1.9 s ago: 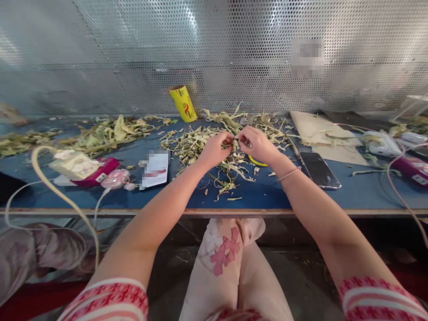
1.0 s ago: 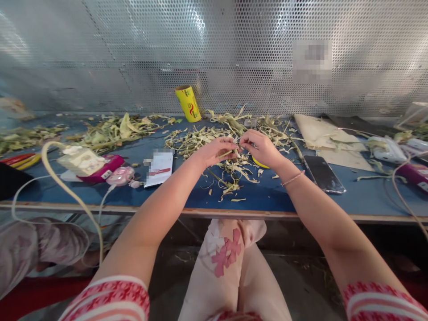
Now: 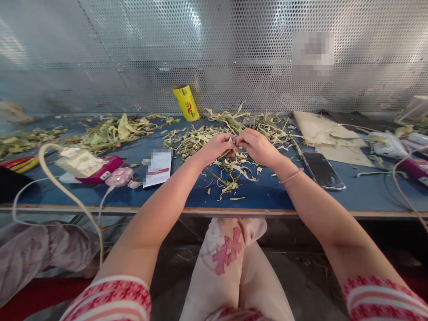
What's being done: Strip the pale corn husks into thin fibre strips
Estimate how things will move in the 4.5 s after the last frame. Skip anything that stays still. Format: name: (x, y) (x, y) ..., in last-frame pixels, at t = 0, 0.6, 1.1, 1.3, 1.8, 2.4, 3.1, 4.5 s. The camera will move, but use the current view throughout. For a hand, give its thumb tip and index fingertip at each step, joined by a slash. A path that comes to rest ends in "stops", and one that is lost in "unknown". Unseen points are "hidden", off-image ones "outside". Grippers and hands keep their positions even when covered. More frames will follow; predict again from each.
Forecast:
scissors with red and yellow handles: (258, 159) (258, 159) (257, 154) (257, 155) (258, 152) (248, 131) (240, 135) (241, 133)
small corn husk piece: (234, 143) (238, 142) (227, 137) (225, 135) (224, 133) (212, 124) (216, 128) (218, 127)
left hand: (236, 147)/(235, 146) (236, 142)/(235, 142) (231, 134)/(228, 133) (229, 134)/(225, 132) (226, 133)/(226, 134) (216, 121)/(218, 118) (220, 125)/(221, 123) (222, 124)/(226, 127)
right hand: (240, 141)/(240, 148) (244, 136)/(244, 140) (254, 161)/(257, 157) (254, 158)/(257, 155) (261, 157)/(264, 145) (244, 145)/(255, 124) (240, 145)/(242, 128) (242, 140)/(245, 128)

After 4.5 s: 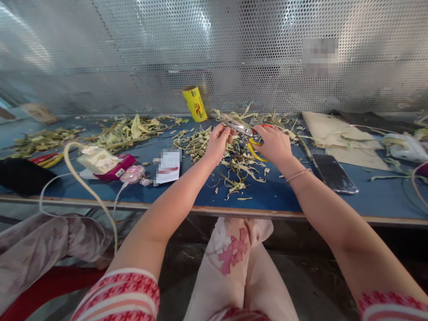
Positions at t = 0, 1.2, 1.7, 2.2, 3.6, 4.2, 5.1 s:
scissors with red and yellow handles: (250, 134) (252, 136) (252, 141) (252, 142) (255, 142) (254, 142) (275, 126)
right hand: (250, 141)/(253, 129) (248, 143)/(253, 135) (249, 148)/(250, 142) (248, 149)/(253, 149) (253, 149)/(254, 147) (249, 150)/(252, 147) (279, 112)/(260, 133)

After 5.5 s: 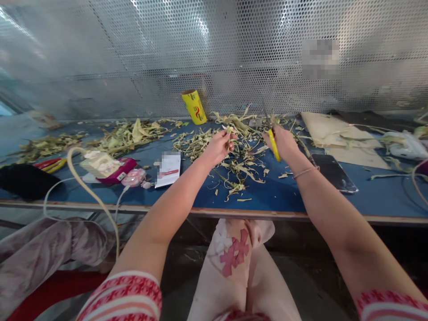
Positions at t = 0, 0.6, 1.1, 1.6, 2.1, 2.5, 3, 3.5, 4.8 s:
scissors with red and yellow handles: (271, 133) (262, 140) (268, 141) (276, 148) stops
crumpled greenish corn husk: (239, 125) (239, 125) (239, 125) (239, 125) (239, 125) (240, 128) (242, 132) (245, 160) (233, 137)
left hand: (232, 133)/(233, 133) (224, 133)/(220, 131) (200, 134)/(194, 129) (215, 134)/(210, 126) (222, 135)/(219, 130) (221, 134)/(219, 128) (211, 130)/(210, 129) (246, 146)/(242, 146) (225, 131)/(224, 132)
right hand: (262, 131)/(265, 136) (255, 141)/(264, 142) (261, 141)/(270, 145) (273, 150)/(279, 142) (245, 143)/(242, 138) unknown

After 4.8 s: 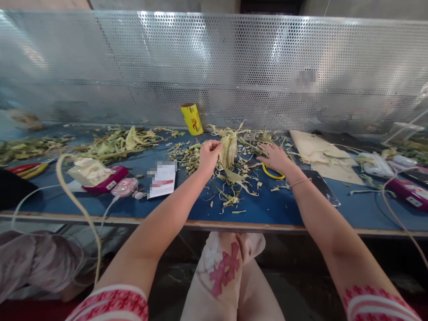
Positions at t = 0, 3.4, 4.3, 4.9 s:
long yellow-green corn husk: (132, 137) (130, 105) (245, 139) (244, 138)
left hand: (222, 145)/(221, 146) (135, 126)/(122, 119) (239, 151)/(235, 154) (235, 145)/(232, 150)
right hand: (258, 157)/(261, 145) (272, 212)/(273, 193) (241, 149)/(242, 153) (243, 144)/(245, 151)

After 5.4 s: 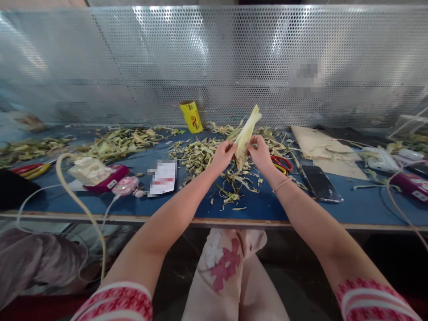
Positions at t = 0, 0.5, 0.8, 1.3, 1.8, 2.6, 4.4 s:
long yellow-green corn husk: (247, 135) (256, 133) (263, 136) (271, 133) (262, 136) (235, 137) (135, 159)
cream-white corn husk: hidden (221, 143) (220, 141) (215, 140) (221, 135) (251, 137) hidden
left hand: (240, 143)/(236, 150) (237, 146)/(236, 146) (227, 141)/(227, 140) (219, 133)/(219, 135) (234, 138)/(233, 135) (241, 147)/(238, 147) unknown
right hand: (243, 142)/(249, 142) (241, 145)/(245, 141) (250, 140)/(255, 138) (256, 134)/(261, 133) (250, 138)/(257, 137) (246, 144)/(241, 143) unknown

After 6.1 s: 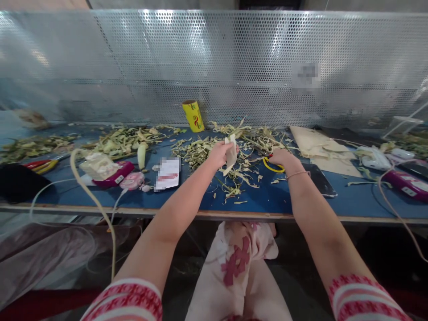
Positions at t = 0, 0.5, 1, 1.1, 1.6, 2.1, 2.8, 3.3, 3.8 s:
scissors with red and yellow handles: (270, 159) (269, 146) (254, 150) (255, 150) (250, 153) (251, 152) (250, 153) (256, 147) (258, 153)
cream-white corn husk: (230, 154) (220, 149) (220, 151) (220, 153) (222, 159) (218, 159) (221, 161) (224, 160) (216, 158)
left hand: (233, 143)/(235, 144) (224, 141)/(223, 145) (221, 139)/(222, 140) (224, 139)/(224, 141) (232, 146)/(231, 148) (228, 145)/(228, 145) (232, 149)/(232, 151) (233, 145)/(232, 147) (223, 147)/(224, 145)
right hand: (269, 160)/(273, 153) (269, 151)/(275, 142) (247, 158)/(252, 146) (248, 158)/(252, 147) (245, 159)/(247, 151) (246, 159)/(249, 153) (245, 159)/(247, 155) (250, 149)/(256, 147) (254, 157)/(257, 146)

